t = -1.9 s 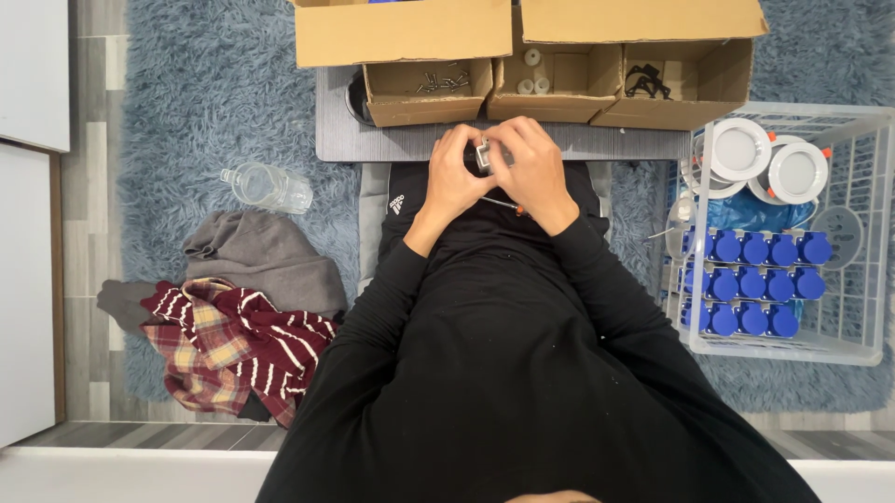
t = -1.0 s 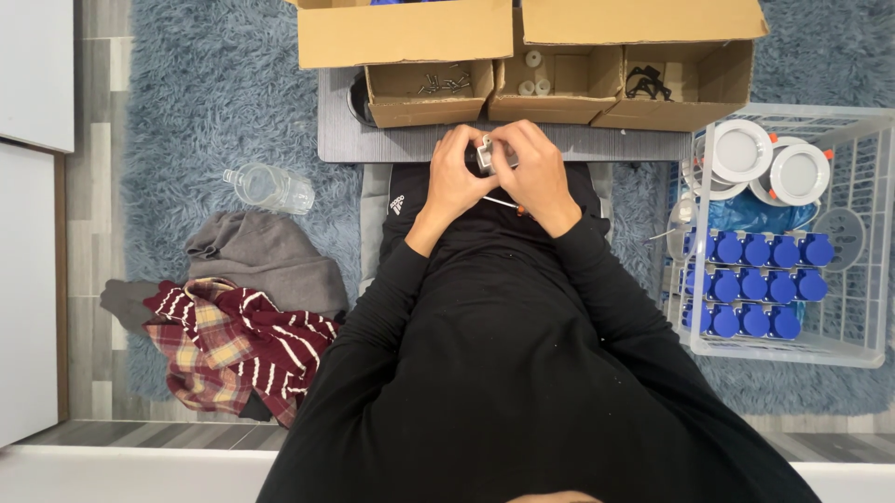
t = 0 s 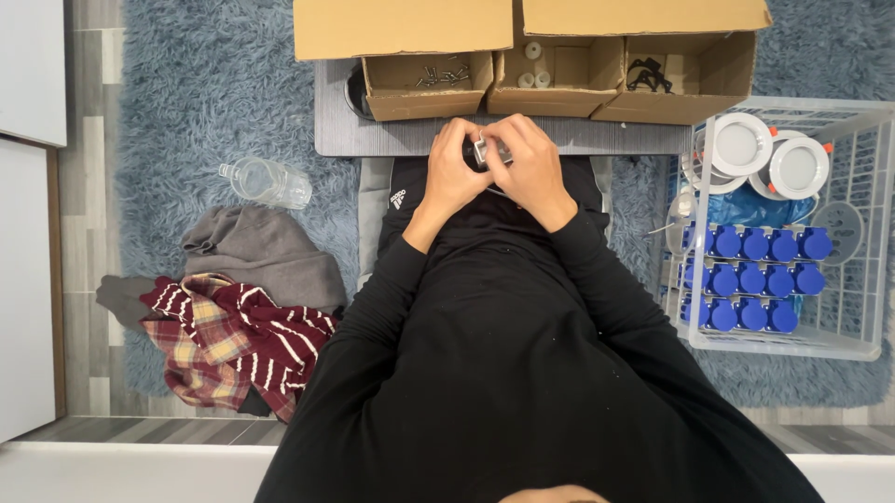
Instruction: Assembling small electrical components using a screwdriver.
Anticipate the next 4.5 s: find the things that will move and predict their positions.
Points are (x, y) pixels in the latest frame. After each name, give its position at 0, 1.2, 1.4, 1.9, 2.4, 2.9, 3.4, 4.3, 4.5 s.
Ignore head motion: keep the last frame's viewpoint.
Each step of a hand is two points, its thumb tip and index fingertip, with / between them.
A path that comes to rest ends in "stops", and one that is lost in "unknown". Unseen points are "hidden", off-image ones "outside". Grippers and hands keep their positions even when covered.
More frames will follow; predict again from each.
left hand: (507, 163)/(477, 143) (507, 161)/(474, 147) (506, 161)/(474, 147) (511, 169)/(486, 112) (516, 183)/(495, 134) (507, 182)/(496, 136) stops
right hand: (490, 138)/(484, 135) (486, 139)/(482, 139) (486, 141)/(480, 141) (490, 143)/(483, 141) (511, 142)/(509, 132) (504, 168)/(498, 163) stops

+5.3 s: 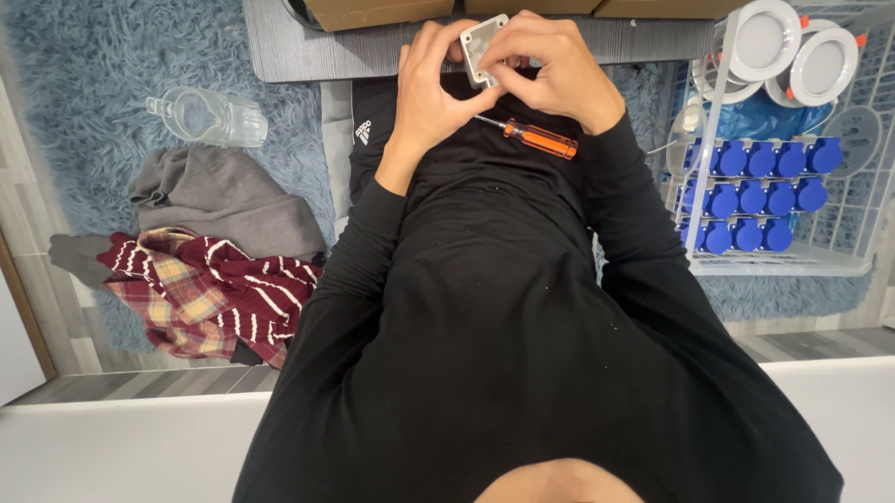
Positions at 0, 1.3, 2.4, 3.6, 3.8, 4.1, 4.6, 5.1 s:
white plastic socket housing: (485, 50) (488, 41) (487, 43) (488, 59) (489, 61) (489, 61) (491, 62) (494, 67)

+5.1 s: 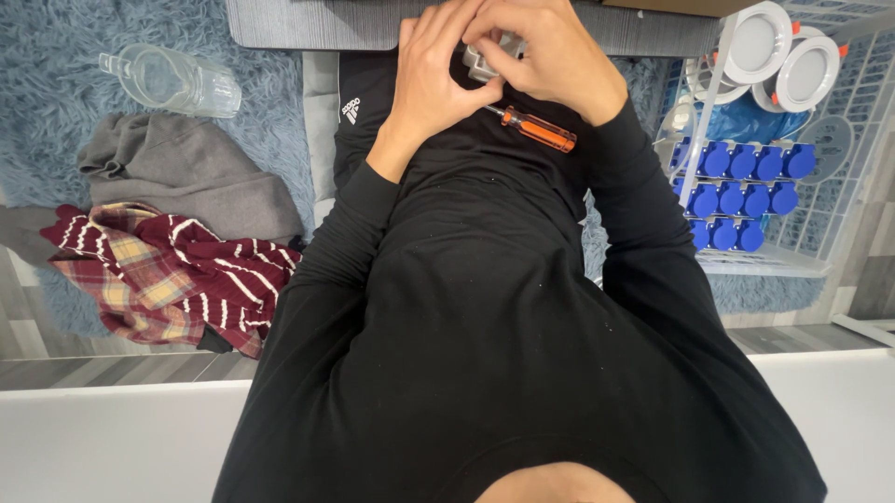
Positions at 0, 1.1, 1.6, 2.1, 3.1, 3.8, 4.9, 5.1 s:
right hand: (484, 43)/(473, 35) (483, 41)/(471, 32) (483, 42)/(472, 33) (488, 43)/(483, 34) (486, 29)/(477, 26) stops

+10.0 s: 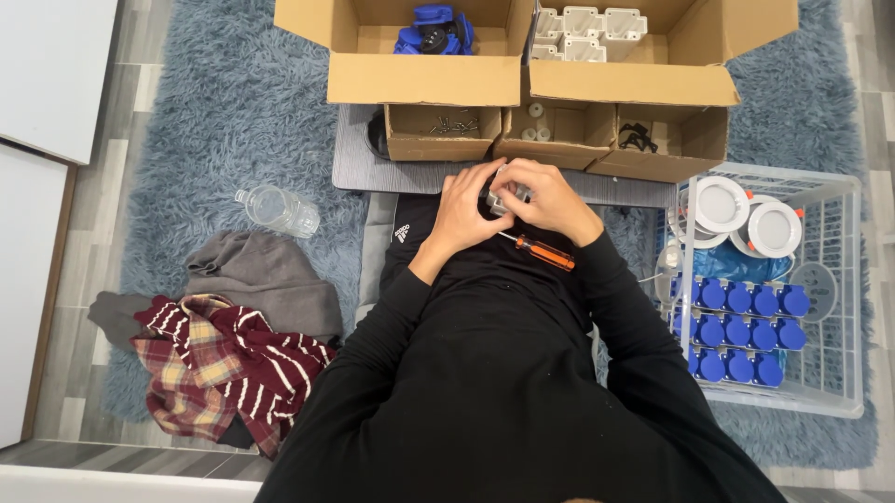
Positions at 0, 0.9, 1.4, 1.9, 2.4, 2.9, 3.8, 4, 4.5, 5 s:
left hand: (515, 216)/(505, 157) (515, 221)/(502, 165) (510, 212)/(502, 162) (506, 211)/(505, 153) (487, 217)/(510, 169) (505, 213)/(507, 172) stops
right hand: (502, 191)/(496, 189) (539, 183)/(537, 178) (542, 189)/(540, 180) (538, 185)/(537, 175) (521, 196)/(516, 191) (504, 201)/(500, 194) (501, 203)/(497, 198) (503, 201)/(500, 196) (502, 195)/(497, 197) (502, 193)/(497, 195)

